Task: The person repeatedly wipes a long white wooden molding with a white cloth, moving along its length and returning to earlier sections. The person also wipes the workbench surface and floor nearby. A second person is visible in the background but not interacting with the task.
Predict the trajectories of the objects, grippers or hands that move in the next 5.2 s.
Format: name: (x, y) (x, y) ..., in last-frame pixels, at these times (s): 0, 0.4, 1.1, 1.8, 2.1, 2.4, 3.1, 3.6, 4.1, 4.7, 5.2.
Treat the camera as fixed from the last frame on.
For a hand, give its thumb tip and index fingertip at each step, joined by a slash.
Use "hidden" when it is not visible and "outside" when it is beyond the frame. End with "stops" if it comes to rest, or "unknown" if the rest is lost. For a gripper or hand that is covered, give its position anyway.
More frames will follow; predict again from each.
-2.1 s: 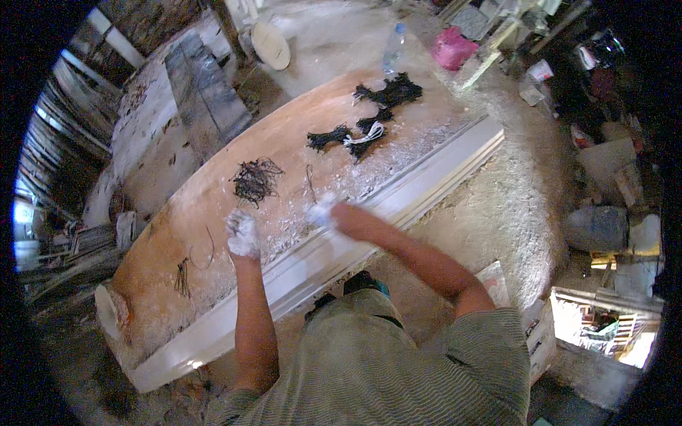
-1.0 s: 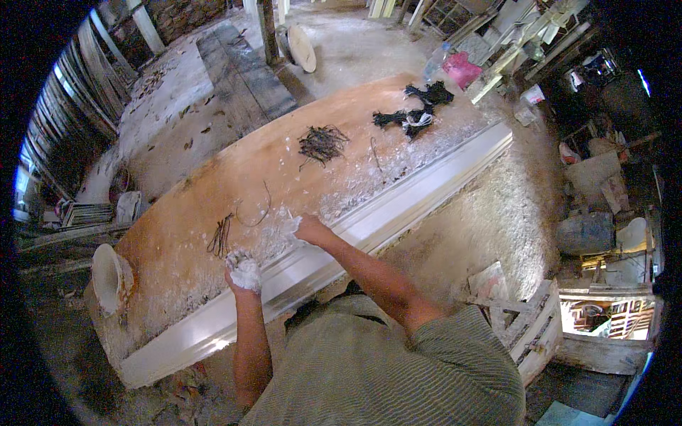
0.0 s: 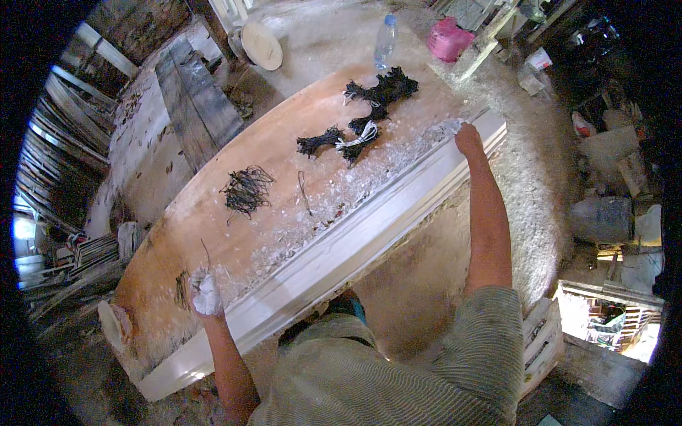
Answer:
small plaster-coated scraper: (452, 128) (459, 134) (340, 224) (215, 319) (182, 335) (193, 332) hidden hidden hidden (178, 341) (207, 319)
lump of white plaster: (206, 293) (202, 298) (197, 320) (189, 354) (189, 338) (188, 322) (125, 337) hidden hidden (177, 361) (173, 342)
left hand: (191, 282)/(190, 279) (186, 286)/(184, 284) (183, 312)/(182, 307) (174, 344)/(175, 338) (175, 331)/(178, 325) (177, 313)/(175, 306) (107, 329)/(107, 321) (75, 341)/(72, 330) (71, 345)/(67, 335) (164, 352)/(169, 345) (162, 329)/(162, 327)
right hand: (454, 137)/(459, 138) (463, 144)/(465, 144) (367, 211)/(372, 205) (217, 321)/(223, 317) (184, 343)/(183, 336) (210, 338)/(199, 330) (286, 257)/(288, 253) (206, 329)/(207, 323) (191, 344)/(192, 339) (182, 349)/(175, 342) (216, 327)/(212, 313)

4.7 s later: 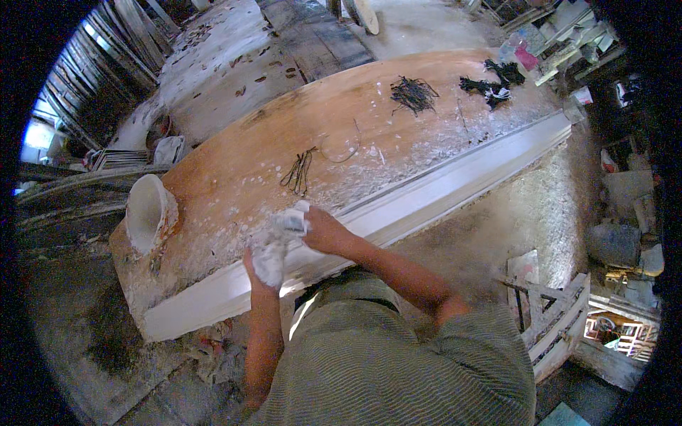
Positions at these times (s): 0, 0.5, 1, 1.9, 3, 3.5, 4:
small plaster-coated scraper: (292, 223) (358, 193) (297, 223) (202, 274) (378, 199) (240, 261) (175, 287)
lump of white plaster: (269, 259) (281, 225) (194, 279) (193, 296) (176, 296) (164, 314) (170, 307)
left hand: (250, 242)/(264, 233) (268, 204)/(273, 198) (178, 266)/(177, 260) (180, 284)/(189, 274) (165, 284)/(168, 274) (155, 300)/(160, 297) (160, 293)/(170, 289)
right hand: (296, 235)/(285, 223) (373, 202)/(371, 186) (372, 197)/(376, 192) (202, 284)/(198, 265) (374, 206)/(383, 207) (242, 268)/(246, 266) (176, 291)/(177, 286)

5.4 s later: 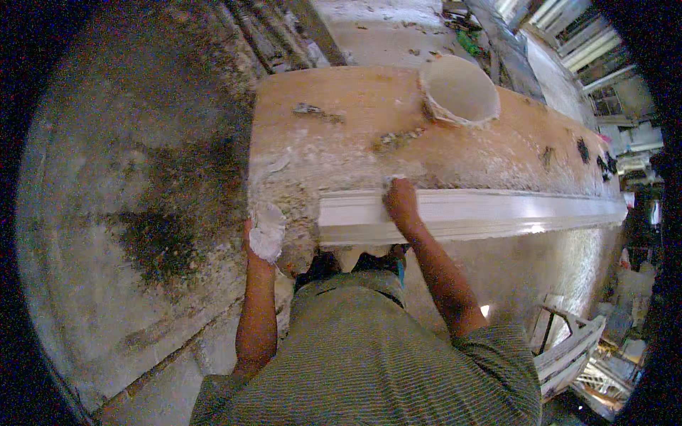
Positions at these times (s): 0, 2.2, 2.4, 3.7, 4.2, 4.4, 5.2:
small plaster-coated scraper: hidden hidden (288, 199) (310, 238) (360, 238) (383, 237) (459, 236)
lump of white plaster: (266, 231) (268, 237) (276, 224) (317, 337) (380, 372) (423, 378) (457, 328)
left hand: (248, 217)/(254, 208) (255, 217)/(269, 212) (263, 209)/(278, 205) (283, 334)/(300, 339) (356, 380)/(357, 381) (402, 385)/(401, 385) (451, 324)/(443, 321)
right hand: (389, 194)/(391, 189) (315, 202)/(320, 199) (298, 208)/(302, 204) (323, 234)/(316, 225) (324, 234)/(320, 233) (321, 233)/(314, 231) (465, 227)/(460, 226)

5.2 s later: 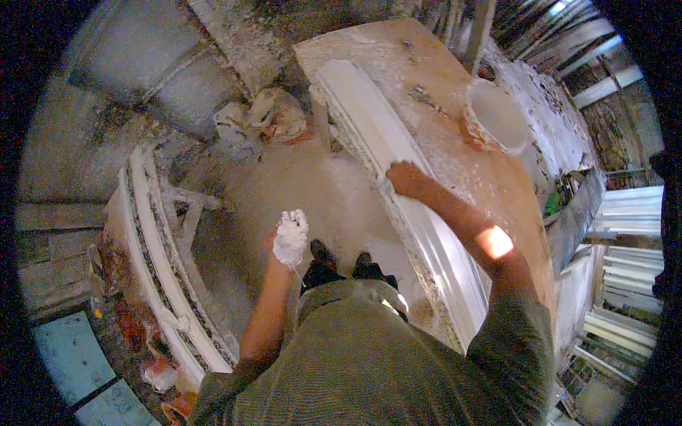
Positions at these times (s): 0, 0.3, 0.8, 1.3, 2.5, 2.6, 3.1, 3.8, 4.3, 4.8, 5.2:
small plaster-coated scraper: (386, 184) (374, 180) (353, 173) (307, 97) (451, 319) (446, 316) (413, 300) (449, 329) (466, 342) (484, 387) (451, 351)
lump of white plaster: (290, 239) (346, 228) (333, 192) (258, 154) (380, 291) (391, 301) (394, 301) (306, 358) (347, 374) (386, 378) (427, 358)
left hand: (292, 228)/(292, 215) (352, 222)/(353, 213) (336, 174)/(347, 172) (253, 145)/(260, 134) (385, 279)/(391, 281) (401, 290)/(407, 295) (396, 282)/(407, 287) (289, 347)/(297, 344) (336, 364)/(345, 365) (390, 372)/(390, 368) (429, 346)/(439, 346)
right hand: (397, 184)/(395, 180) (433, 256)/(431, 253) (366, 191)/(365, 183) (311, 105)/(311, 101) (457, 329)/(456, 324) (461, 332)/(461, 328) (430, 313)/(418, 307) (430, 244)/(430, 240) (472, 348)/(473, 341) (488, 390)/(489, 385) (462, 362)/(459, 353)

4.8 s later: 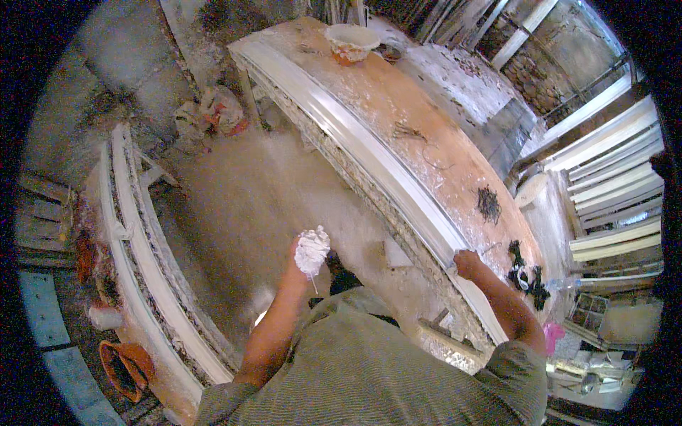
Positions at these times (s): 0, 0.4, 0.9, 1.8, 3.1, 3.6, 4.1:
small plaster-coated scraper: (452, 267) (370, 198) (303, 131) hidden hidden (448, 272) hidden
lump of white plaster: (311, 250) (345, 210) (248, 196) (328, 343) (378, 341) (377, 396) (399, 406)
left hand: (312, 239)/(312, 234) (341, 193)/(351, 190) (234, 188)/(238, 185) (300, 315)/(316, 334) (362, 332)/(372, 327) (365, 390)/(373, 384) (390, 400)/(398, 396)
right hand: (459, 268)/(457, 264) (390, 210)/(382, 200) (319, 140)/(311, 139) (470, 312)/(469, 310) (440, 259)/(438, 254) (457, 271)/(456, 267) (497, 331)/(496, 327)

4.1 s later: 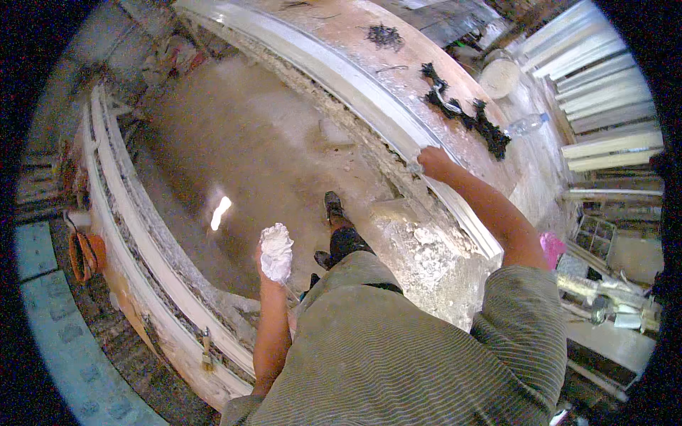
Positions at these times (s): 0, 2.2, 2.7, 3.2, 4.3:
lump of white plaster: (275, 251) (249, 248) (274, 234) (331, 193) (171, 44)
left hand: (262, 239)/(270, 232) (249, 236)/(247, 226) (266, 218)/(266, 218) (332, 175)/(338, 175) (168, 50)/(180, 39)
right hand: (426, 168)/(424, 164) (425, 184)/(424, 182) (497, 275)/(497, 269) (404, 198)/(405, 178) (164, 24)/(160, 25)

